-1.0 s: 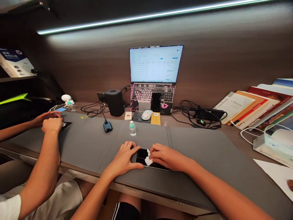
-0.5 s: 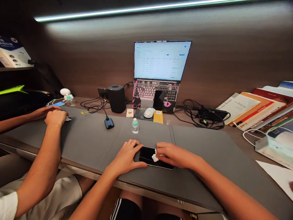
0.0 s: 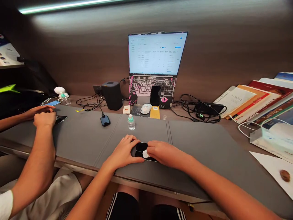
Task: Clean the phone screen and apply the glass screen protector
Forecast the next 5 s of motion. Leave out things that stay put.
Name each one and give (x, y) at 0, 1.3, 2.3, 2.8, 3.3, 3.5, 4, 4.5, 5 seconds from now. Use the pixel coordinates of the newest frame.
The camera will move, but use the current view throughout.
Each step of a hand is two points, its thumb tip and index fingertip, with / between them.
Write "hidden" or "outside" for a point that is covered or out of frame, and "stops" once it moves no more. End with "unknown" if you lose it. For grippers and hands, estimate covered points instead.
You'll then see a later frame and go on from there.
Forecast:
smartphone with black screen: (149, 153) (149, 153) (149, 153) (149, 153) (149, 153) (149, 153) (145, 150) stops
crumpled white wipe: (146, 153) (144, 142) (143, 150) (142, 150) (136, 147) (135, 148) (141, 147) (136, 150) (134, 153)
right hand: (147, 163)/(143, 153) (144, 154)/(141, 145) (146, 159)/(143, 151) (145, 160)/(142, 151) (140, 153)/(136, 150) (144, 152)/(137, 152) (147, 147)/(140, 151) (144, 149)/(137, 153) (143, 154)/(136, 160)

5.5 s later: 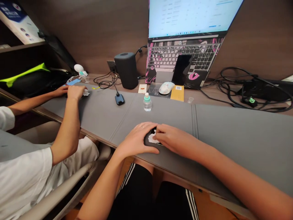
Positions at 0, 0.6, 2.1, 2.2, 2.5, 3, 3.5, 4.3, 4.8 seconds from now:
smartphone with black screen: (159, 137) (169, 140) (177, 125) (176, 125) (176, 125) (176, 125) (176, 126) (179, 124) (179, 127)
crumpled white wipe: (153, 137) (179, 135) (187, 119) stops
left hand: (159, 151)/(160, 125) (156, 144)/(159, 126) (173, 129)/(183, 111) (173, 138)/(183, 111) (172, 138)/(183, 111) (174, 139)/(183, 113) (173, 142)/(182, 113) (174, 144)/(183, 113) (173, 148)/(184, 114)
right hand: (158, 139)/(155, 142) (180, 137)/(180, 137) (171, 129)/(180, 105) (169, 133)/(175, 107) (169, 132)/(174, 109) (168, 133)/(174, 110) (168, 133)/(174, 111) (170, 131)/(174, 108) unknown

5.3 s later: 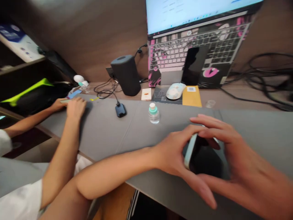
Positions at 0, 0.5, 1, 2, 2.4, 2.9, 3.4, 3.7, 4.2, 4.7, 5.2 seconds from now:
smartphone with black screen: (205, 158) (217, 162) (218, 164) (216, 160) (230, 166) (249, 175) (241, 171) (237, 169) (192, 172) (187, 169) (187, 169)
clear glass screen protector: hidden hidden hidden (212, 158) (219, 160) (241, 156) (243, 147) (244, 145) (261, 146) (257, 146) (257, 146)
left hand: (190, 211)/(213, 137) outside/(216, 141) outside/(217, 142) (207, 213)/(211, 140) (222, 210)/(215, 142) (219, 193)/(210, 137) (215, 182)/(204, 133) (208, 167)/(203, 126) (178, 187)/(170, 143) (171, 180)/(165, 138) (171, 168)/(166, 143)
right hand: (191, 170)/(196, 135) (191, 176)/(201, 140) (193, 178)/(204, 141) (194, 178)/(202, 131) (197, 176)/(189, 129) (241, 168)/(206, 134) (230, 132)/(220, 134) (236, 123)/(229, 130) (236, 117)/(244, 129) (201, 141)/(191, 125) (207, 134)/(203, 137)

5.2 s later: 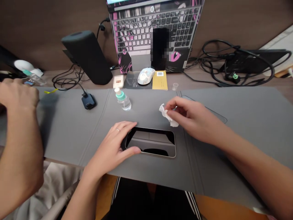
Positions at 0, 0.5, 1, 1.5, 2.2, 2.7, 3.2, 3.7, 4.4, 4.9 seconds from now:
crumpled white wipe: (168, 115) (167, 117) (159, 132) (171, 123) (147, 151) (156, 124) (150, 129) (151, 122) (128, 128) (128, 134)
left hand: (140, 145)/(137, 124) (142, 146)/(139, 127) (143, 148)/(138, 126) (144, 149)/(139, 126) (144, 151)/(138, 124) (144, 152)/(138, 123) (143, 149)/(137, 121) (153, 125)/(151, 120) (125, 126)/(134, 123) (123, 131)/(127, 132)
right hand: (168, 109)/(166, 112) (168, 123)/(161, 121) (162, 130)/(165, 135) (170, 124)/(175, 129) (153, 143)/(158, 147) (155, 125)/(159, 130) (153, 126)/(156, 132) (150, 122)/(151, 123) (160, 115)/(158, 120) (157, 117)/(156, 120)

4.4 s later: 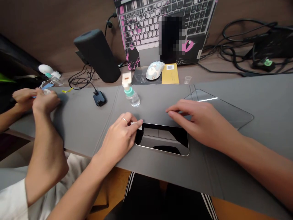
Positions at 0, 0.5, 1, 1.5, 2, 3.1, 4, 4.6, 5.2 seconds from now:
crumpled white wipe: (138, 126) (138, 132) (143, 133) (128, 140) (150, 141) (156, 131) (127, 124) (157, 132) (162, 131)
left hand: (135, 124)/(143, 121) (133, 129)/(137, 130) (137, 128)/(142, 129) (128, 136)/(130, 139) (145, 144)/(147, 141) (155, 130)/(150, 138) (127, 119)/(125, 127) (154, 129)/(151, 135) (158, 132)/(154, 141)
right hand: (171, 113)/(169, 118) (168, 115)/(167, 119) (168, 115)/(166, 119) (167, 118)/(166, 120) (166, 121)/(164, 121) (167, 120)/(164, 118) (167, 118)/(165, 117) (166, 117)/(163, 115) (167, 119)/(162, 115)

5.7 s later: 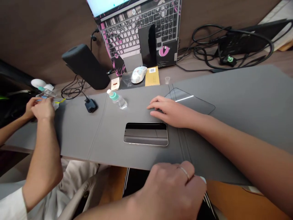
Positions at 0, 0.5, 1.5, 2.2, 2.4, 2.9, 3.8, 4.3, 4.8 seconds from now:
crumpled white wipe: (202, 180) (183, 163) (140, 103) stops
clear glass screen protector: (190, 102) (190, 102) (190, 102) (184, 92) (184, 92) (165, 104) (180, 119) (180, 114) (148, 117)
left hand: (190, 172)/(187, 188) (179, 156)/(173, 167) (149, 101)/(147, 96) (153, 104)/(153, 98) (155, 106)/(156, 96) (159, 122)/(156, 93) (156, 127)/(155, 99) (156, 118)/(154, 93) (121, 131)/(118, 117)
right hand: (151, 112)/(146, 112) (151, 114)/(146, 111) (182, 88)/(195, 61) (178, 102)/(180, 73) (182, 100)/(182, 74) (168, 113)/(154, 83) (183, 91)/(162, 125) (182, 97)/(159, 115) (160, 122)/(153, 99)

